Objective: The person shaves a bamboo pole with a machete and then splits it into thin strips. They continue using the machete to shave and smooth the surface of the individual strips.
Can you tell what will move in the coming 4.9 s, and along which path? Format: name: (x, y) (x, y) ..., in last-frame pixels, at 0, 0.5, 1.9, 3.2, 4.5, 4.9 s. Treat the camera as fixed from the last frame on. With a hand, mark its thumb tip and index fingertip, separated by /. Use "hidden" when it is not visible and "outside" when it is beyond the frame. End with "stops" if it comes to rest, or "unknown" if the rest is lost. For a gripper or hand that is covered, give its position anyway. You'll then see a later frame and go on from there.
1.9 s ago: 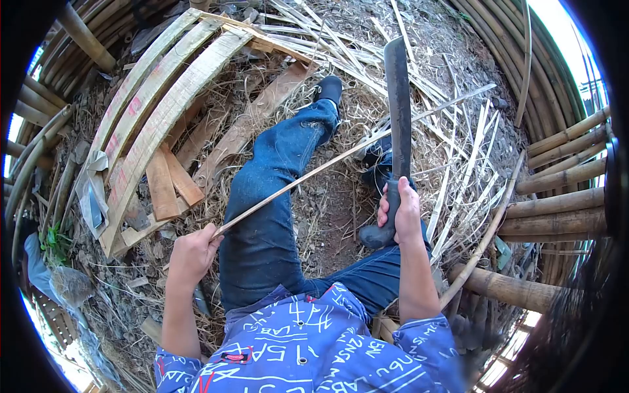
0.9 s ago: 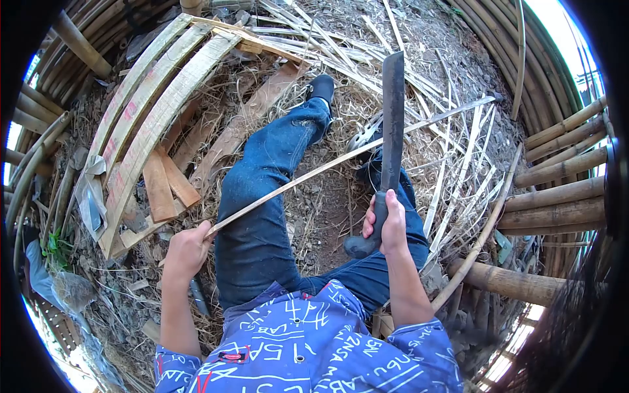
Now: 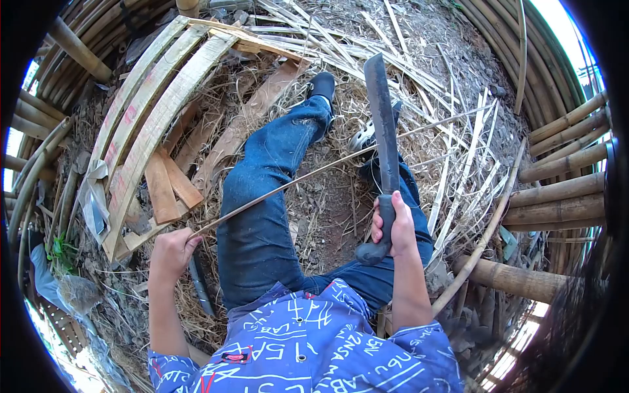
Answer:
machete with dark handle: (388, 159) (390, 167) (328, 193) (342, 173) (359, 149) (357, 151)
long thin bamboo strip: (339, 161) (344, 163) (312, 152) (315, 148) stops
left hand: (199, 233)/(188, 239) (204, 235)/(192, 238) (215, 237)/(203, 243) (221, 235)/(209, 240) (220, 238)/(213, 240) (220, 236)/(217, 236)
right hand: (396, 188)/(376, 203) (392, 195)/(372, 209) (347, 233)/(333, 248) (353, 213)/(338, 228) (366, 188)/(347, 204) (361, 186)/(342, 203)

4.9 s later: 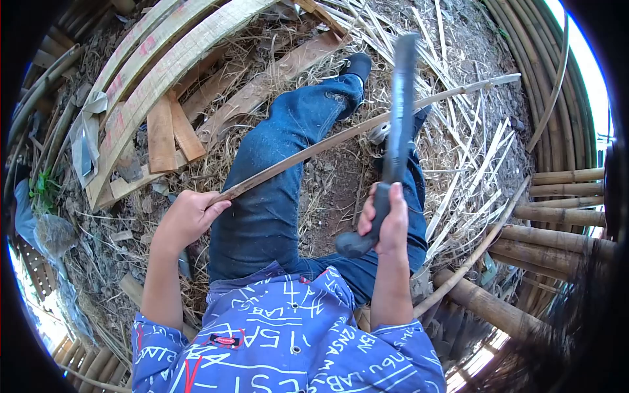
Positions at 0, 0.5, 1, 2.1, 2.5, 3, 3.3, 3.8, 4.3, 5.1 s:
machete with dark handle: (398, 145) (341, 154) (374, 162) (391, 157) (392, 153) (400, 156) (380, 154) (351, 165) (317, 177) (312, 186)
long thin bamboo strip: (359, 129) (360, 132) (358, 131) (360, 136) (366, 137) (373, 136) (367, 136) (347, 144) (346, 141) (336, 144)
left hand: (227, 203)/(221, 202) (227, 201)/(219, 201) (229, 200)/(217, 201) (223, 196)/(207, 201) (222, 196)/(208, 199) (226, 197)/(214, 198) (230, 197)/(218, 200) (234, 201)/(222, 202) (241, 199)/(229, 202) (246, 199)/(236, 200)
right hand: (394, 183)/(368, 194) (361, 200)/(343, 212) (382, 205)/(360, 217) (403, 194)/(379, 206) (406, 196)/(382, 206) (399, 199)/(374, 210) (377, 207)/(356, 216) (359, 217)/(340, 228) (341, 225)/(324, 237) (327, 233)/(309, 246)

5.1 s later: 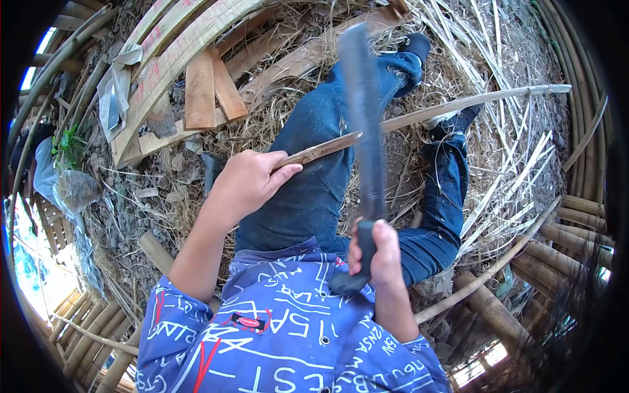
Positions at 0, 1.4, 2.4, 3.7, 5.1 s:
machete with dark handle: (371, 162) (509, 152) (447, 152) (486, 175) (441, 154)
long thin bamboo strip: (403, 121) (433, 119) (426, 126) (426, 144) (439, 134)
left hand: (297, 166)/(283, 166) (249, 178)/(240, 179) (250, 171)/(237, 173) (249, 165)/(228, 167) (250, 172)/(232, 177)
right hand: (380, 216)/(356, 227) (498, 192)/(471, 188) (455, 203)/(428, 210) (478, 219)/(451, 217) (438, 214)/(418, 218)

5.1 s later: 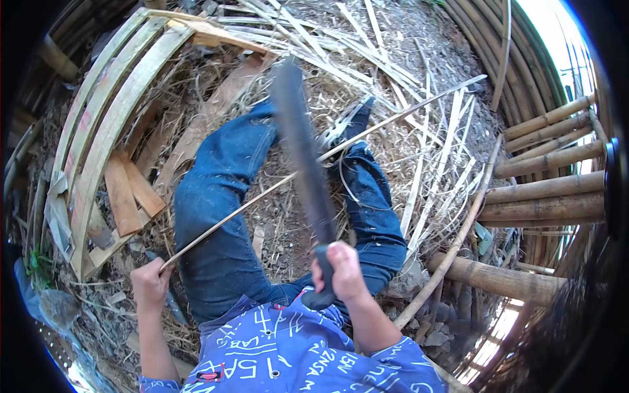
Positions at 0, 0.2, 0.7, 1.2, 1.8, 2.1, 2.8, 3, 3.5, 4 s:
machete with dark handle: (312, 185) (271, 201) (317, 171) (413, 138) (392, 156) (386, 163) (345, 166) (346, 170) (362, 159) (354, 159)
long thin bamboo strip: (319, 160) (313, 164) (326, 134) (337, 120) (327, 147) (323, 153) (315, 160) (315, 158) (308, 153) (306, 149)
right hand: (330, 240)/(316, 250) (308, 255)/(296, 264) (342, 229)/(330, 238) (421, 190)/(396, 199) (397, 202)/(376, 213) (398, 207)/(375, 218) (360, 220)/(341, 233) (362, 219)/(342, 231) (365, 204)/(345, 217) (362, 203)/(344, 216)

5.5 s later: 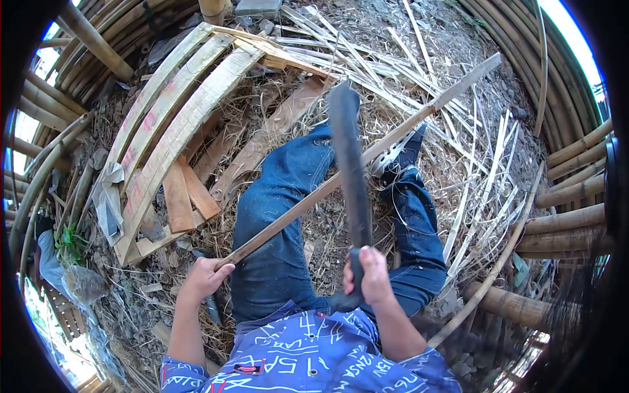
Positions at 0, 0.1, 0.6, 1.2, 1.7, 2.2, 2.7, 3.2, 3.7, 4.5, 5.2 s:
machete with dark handle: (355, 195) (317, 207) (361, 184) (353, 193) (365, 188) (364, 189) (353, 197) (308, 220) (309, 224) (353, 194) (419, 151)
long thin bamboo strip: (354, 168) (353, 167) (356, 156) (341, 173) (343, 169) (343, 169) (346, 163) (344, 165) (338, 168) (355, 139) (370, 144)
left hand: (232, 265)/(226, 267) (232, 264)/(226, 267) (240, 263)/(231, 277) (237, 263)/(227, 274) (239, 263)/(230, 274) (242, 261)/(230, 274) (242, 260)/(231, 274) (243, 260)/(233, 273) (244, 260)/(233, 273) (241, 260)/(232, 271) (240, 268)/(232, 256)
right hand: (362, 246)/(349, 255) (348, 256)/(338, 264) (368, 234)/(354, 244) (357, 239)/(346, 252) (374, 233)/(358, 244) (365, 237)/(352, 247) (362, 248)/(351, 256) (340, 265)/(332, 273) (335, 272)/(327, 278) (368, 254)/(356, 252) (414, 201)/(407, 210)

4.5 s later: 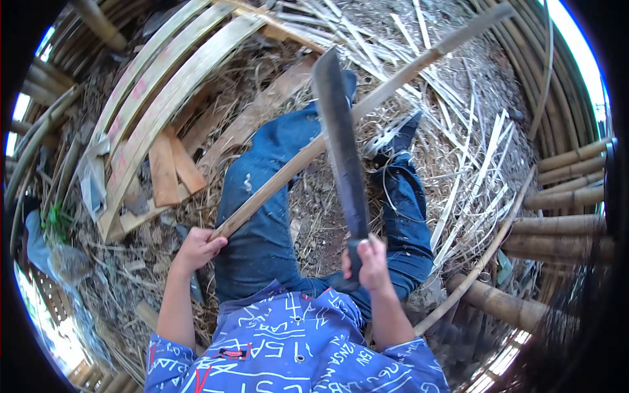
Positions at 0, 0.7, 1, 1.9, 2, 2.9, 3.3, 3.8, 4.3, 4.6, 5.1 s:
machete with dark handle: (347, 172) (419, 134) (420, 150) (411, 163) (379, 164) (387, 162) (383, 165) (388, 156) (363, 164) (360, 165) (355, 169)
long thin bamboo strip: (352, 117) (366, 123) (365, 138) (360, 142) (354, 140) (353, 142) (349, 141) (351, 142) (347, 143) (343, 149) (343, 150)
left hand: (226, 237)/(216, 248) (225, 245)/(217, 232) (213, 241)/(209, 238) (205, 238)/(205, 234) (206, 239)/(205, 236) stops
right hand: (360, 236)/(346, 233) (410, 185)/(402, 193) (411, 199)/(402, 208) (404, 210)/(392, 218) (390, 219)/(382, 226) (381, 211)/(371, 218) (381, 212)/(371, 220) (376, 208)/(366, 216) (370, 215)/(364, 222) (356, 219)/(350, 225) (353, 220)/(346, 229)

